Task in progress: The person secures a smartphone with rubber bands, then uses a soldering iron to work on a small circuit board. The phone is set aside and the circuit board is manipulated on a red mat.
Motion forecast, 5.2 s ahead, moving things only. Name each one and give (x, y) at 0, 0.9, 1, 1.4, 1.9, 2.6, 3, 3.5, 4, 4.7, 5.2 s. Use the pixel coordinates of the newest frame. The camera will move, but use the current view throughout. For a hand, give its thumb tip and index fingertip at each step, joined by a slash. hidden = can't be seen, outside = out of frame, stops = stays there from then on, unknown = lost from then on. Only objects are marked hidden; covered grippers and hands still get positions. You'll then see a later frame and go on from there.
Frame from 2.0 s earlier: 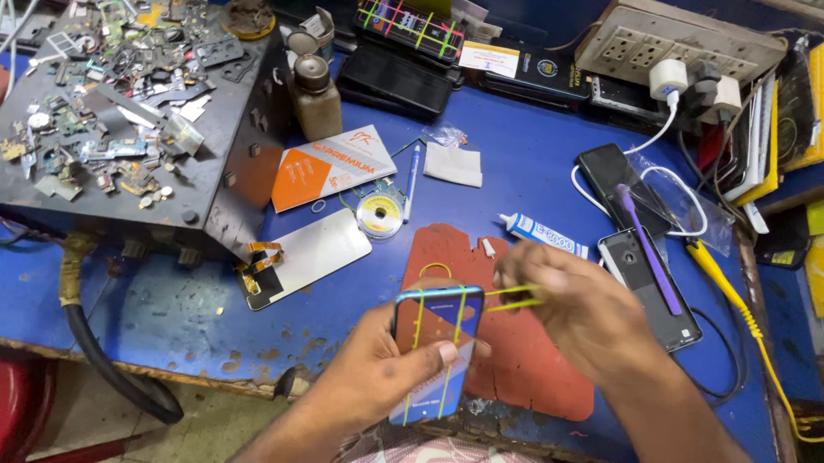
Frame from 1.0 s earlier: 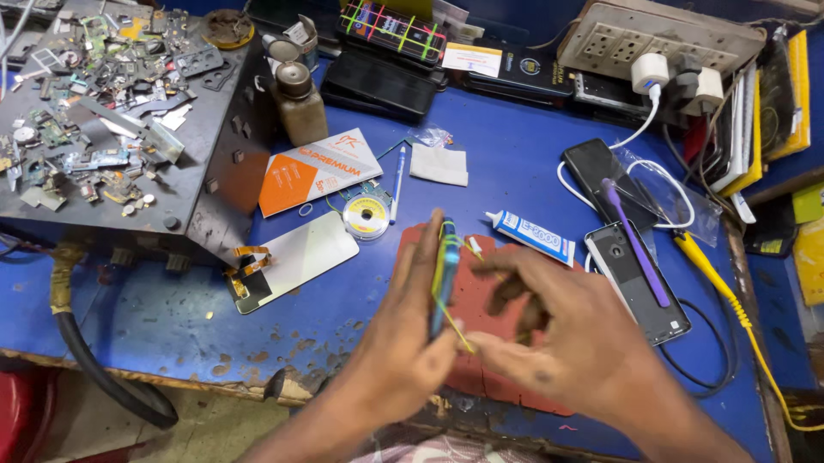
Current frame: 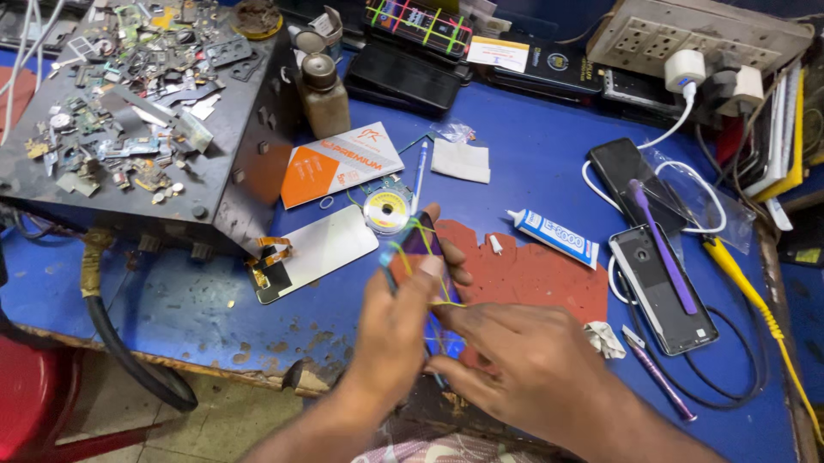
blue smartphone: (425, 293) (423, 272) (427, 280) (414, 277) (424, 282) (412, 282) (456, 309) (411, 382) (377, 350) (432, 369) (443, 375)
yellow rubber band: (435, 286) (442, 302) (451, 306) (457, 323) (435, 316) (421, 301) hidden hidden hidden hidden hidden
yellow rubber band: (443, 268) (443, 268) (443, 268) (443, 268) (443, 268) (443, 268) (443, 268) (443, 268) (445, 275) (488, 304) (457, 304)
left hand: (434, 262)/(431, 213) (442, 274)/(440, 250) (439, 278)/(447, 254) (419, 273)/(445, 252) (405, 266)/(451, 221) (399, 286)/(421, 196) (320, 307)/(404, 251) (420, 369)/(442, 314) (383, 322)/(405, 287) (442, 339)/(466, 315) (448, 346)/(460, 296)
right hand: (442, 375)/(444, 320) (439, 363)/(457, 351) (451, 377)/(462, 365) (471, 379)/(495, 369) (466, 370)/(485, 364) (507, 357)/(496, 298) (542, 292)/(542, 255) (468, 248)/(465, 234) (459, 283)/(464, 271) (528, 307)/(530, 298) (478, 325)/(470, 284)

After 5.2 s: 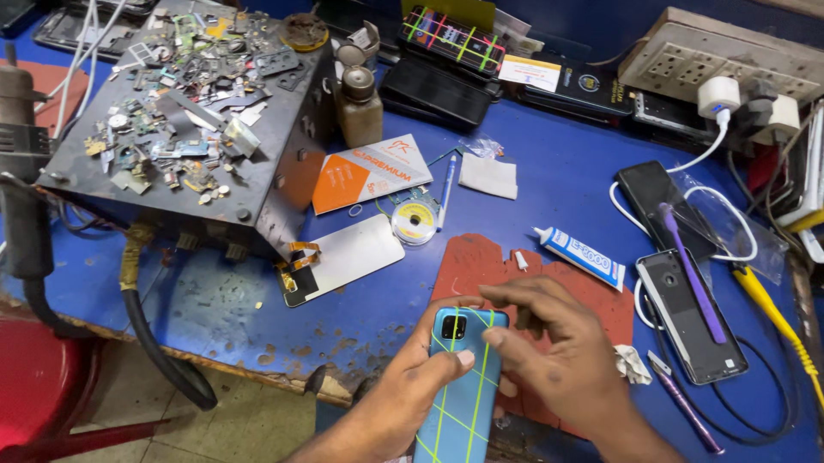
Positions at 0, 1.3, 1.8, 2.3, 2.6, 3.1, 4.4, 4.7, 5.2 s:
blue smartphone: (461, 388) (467, 386) (469, 384) (469, 384) (469, 387) (468, 383) (478, 306) (477, 310) (498, 326)
yellow rubber band: (480, 318) (482, 313) (487, 318) (481, 312) (492, 323) (491, 313) (533, 305) (554, 305) (535, 327)
left hand: (467, 359)/(480, 309) (471, 360)/(493, 303) (470, 360)/(491, 306) (476, 358)/(496, 297) (477, 358)/(497, 299) (479, 360)/(498, 294) (515, 321)/(480, 240) (515, 339)/(474, 242) (521, 385)/(493, 250)
right hand: (497, 340)/(492, 298) (501, 305)/(490, 308) (483, 336)/(484, 313) (490, 311)/(495, 311) (474, 336)/(484, 306) (506, 284)/(496, 289) (528, 320)/(530, 290) (548, 322)/(544, 274) (532, 364)/(514, 285)

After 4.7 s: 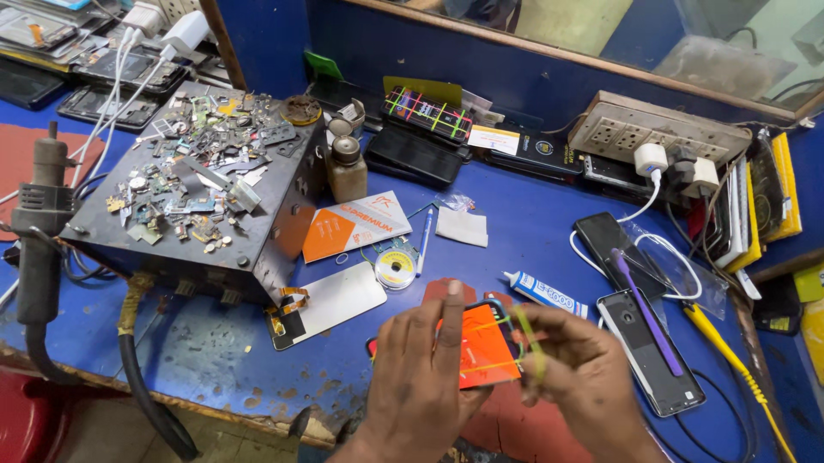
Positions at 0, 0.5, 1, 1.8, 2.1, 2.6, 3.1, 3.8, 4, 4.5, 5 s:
blue smartphone: (457, 347) (477, 362) (408, 315) (425, 343) (398, 327) (399, 329) (403, 334) (415, 318) (435, 324) (408, 340) (392, 320)
yellow rubber band: (528, 341) (508, 360) (428, 374) (473, 338) (510, 342) (415, 377) (448, 350) (443, 340) (505, 339) (491, 345) (432, 388)
left hand: (495, 376)/(451, 283) (500, 417)/(470, 291) (418, 307)/(395, 247) (424, 320)/(434, 290) (386, 297)/(391, 266) (386, 295)/(390, 271) (396, 303)/(400, 284) (406, 311)/(404, 278) (415, 319)/(421, 280) (426, 327)/(438, 295) (410, 298)/(410, 273)
right hand: (525, 359)/(519, 314) (510, 397)/(491, 324) (424, 435)/(441, 414) (502, 371)/(522, 362) (582, 386)/(598, 376) (415, 439)/(421, 429) (467, 388)/(488, 393) (456, 376)/(470, 381) (500, 351)/(523, 357) (534, 334)/(544, 344) (444, 460)/(437, 413)

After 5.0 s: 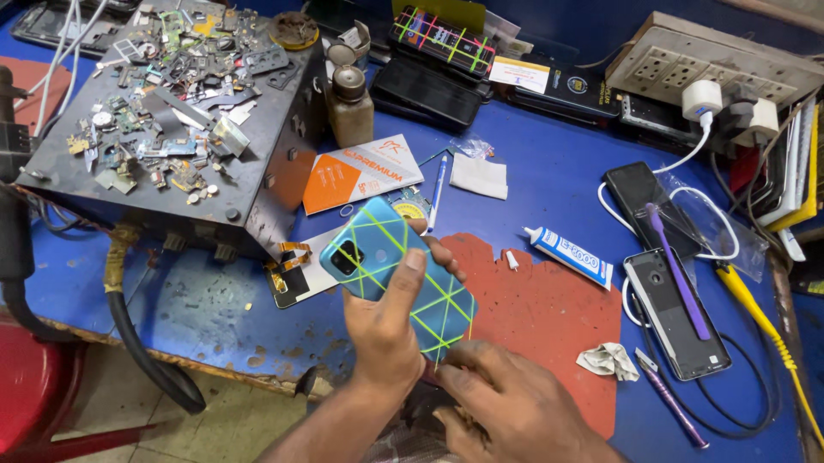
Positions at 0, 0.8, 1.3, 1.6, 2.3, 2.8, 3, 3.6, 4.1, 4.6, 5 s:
blue smartphone: (399, 280) (378, 273) (431, 308) (433, 311) (438, 304) (474, 298) (496, 305) (494, 319) (493, 315) (504, 307) (496, 310)
yellow rubber band: (440, 347) (414, 310) hidden hidden hidden hidden hidden hidden hidden hidden hidden
left hand: (420, 258)/(419, 229) (345, 240)/(383, 212) (417, 279)/(463, 261) (420, 280)/(467, 264) (403, 257)/(465, 253) (510, 324)/(474, 247) (494, 327)/(458, 223) (493, 319)/(476, 233) (482, 323)/(461, 237) (475, 322)/(446, 252) (469, 319)/(461, 253)
right hand: (450, 416)/(445, 373) (466, 407)/(449, 387) (478, 367)/(479, 327) (478, 365)/(475, 333) (517, 333)/(485, 315) (485, 373)/(500, 293) (521, 359)/(495, 305) (498, 382)/(494, 301) (498, 381)/(494, 298) (483, 372)/(509, 297) (489, 380)/(512, 297)

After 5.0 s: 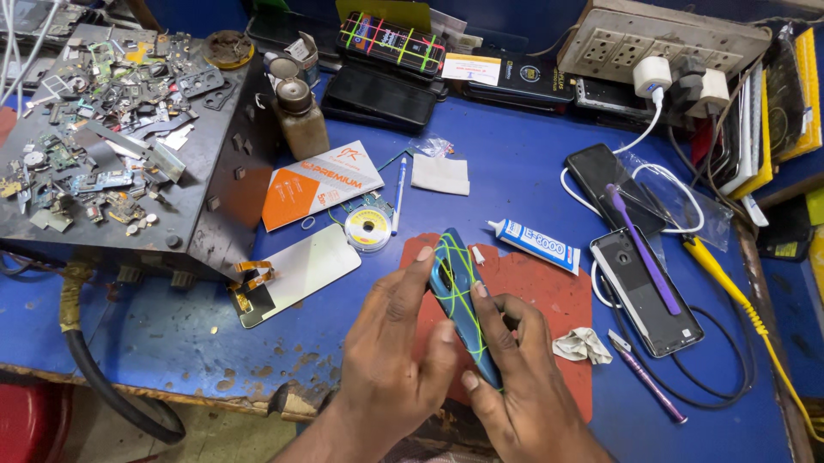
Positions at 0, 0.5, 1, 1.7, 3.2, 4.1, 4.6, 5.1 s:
blue smartphone: (466, 309) (465, 313) (462, 331) (473, 346) (473, 334) (523, 208) (505, 253) (519, 239)
left hand: (437, 321)/(417, 256) (445, 303)/(426, 254) (431, 297)/(444, 245) (486, 316)/(477, 256) (434, 268)/(456, 259) (511, 252)/(502, 168) (492, 254)/(502, 229) (486, 291)/(509, 221)
right hand: (471, 378)/(484, 293) (473, 383)/(478, 295) (527, 372)/(448, 329) (522, 334)/(463, 325) (491, 411)/(474, 313) (560, 238)/(522, 193) (559, 271)/(504, 237) (580, 255)/(519, 224)

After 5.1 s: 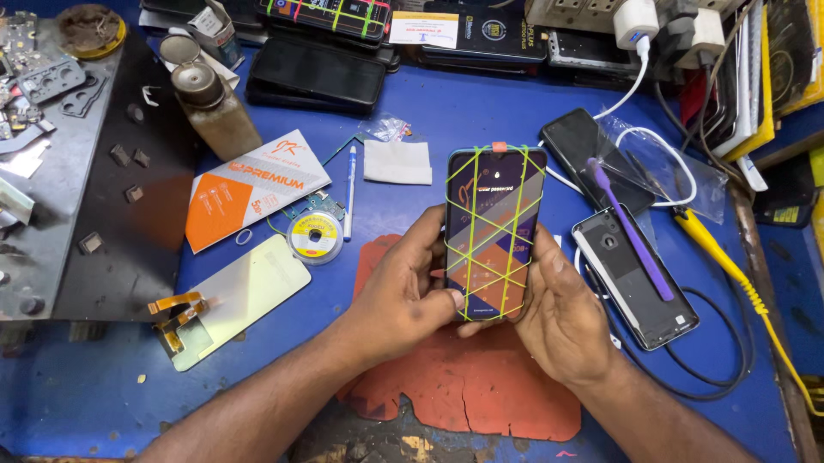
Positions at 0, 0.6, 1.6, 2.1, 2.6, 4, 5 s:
right hand: (560, 252)/(493, 214) (560, 254)/(494, 210) (558, 257)/(490, 213) (548, 250)/(489, 214) (549, 247)/(488, 218) (491, 269)/(490, 233) (496, 247)/(482, 227)

